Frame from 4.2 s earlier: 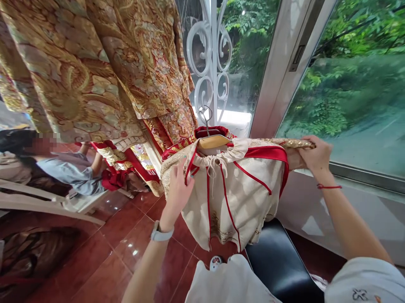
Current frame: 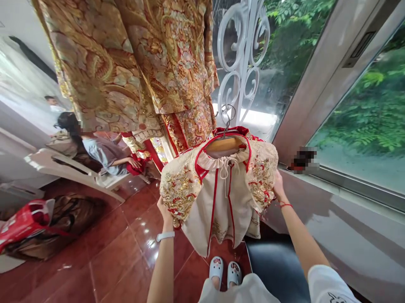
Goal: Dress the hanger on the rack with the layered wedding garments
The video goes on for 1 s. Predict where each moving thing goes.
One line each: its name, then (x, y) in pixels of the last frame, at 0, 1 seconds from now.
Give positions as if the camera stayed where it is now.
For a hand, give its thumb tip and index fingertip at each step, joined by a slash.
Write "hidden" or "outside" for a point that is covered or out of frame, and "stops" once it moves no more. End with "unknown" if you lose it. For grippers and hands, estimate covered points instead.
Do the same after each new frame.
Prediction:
cream and gold embroidered jacket with red trim: (218, 175) (227, 197)
left hand: (166, 203)/(171, 198) (218, 237)/(219, 242)

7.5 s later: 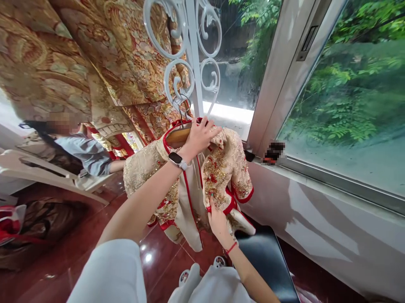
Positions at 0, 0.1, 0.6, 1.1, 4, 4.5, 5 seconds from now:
left hand: (212, 138)/(221, 129) (212, 138)/(222, 129) (207, 191)/(206, 194) (191, 191)/(195, 188) (150, 208)/(151, 211) (168, 223)/(169, 223) (196, 240)/(192, 240)
right hand: (212, 212)/(211, 197) (209, 209)/(210, 194) (217, 198)/(212, 191) (223, 133)/(220, 135) (204, 240)/(206, 237) (203, 245)/(206, 242) (199, 240)/(206, 238)

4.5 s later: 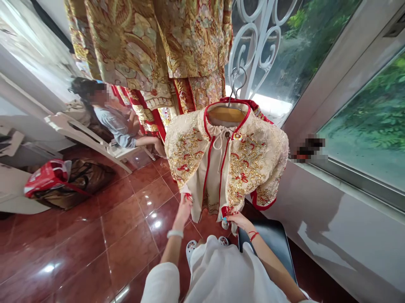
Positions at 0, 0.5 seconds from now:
left hand: (193, 195)/(193, 195) (219, 213)/(214, 213)

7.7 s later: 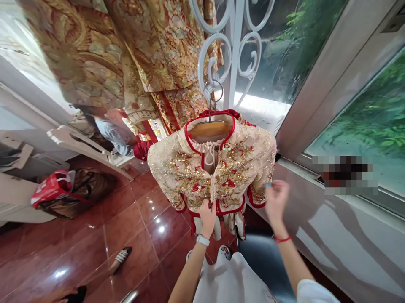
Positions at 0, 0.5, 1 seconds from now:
right hand: (289, 181)/(297, 177) (212, 182)/(211, 179) (207, 179)/(207, 182)

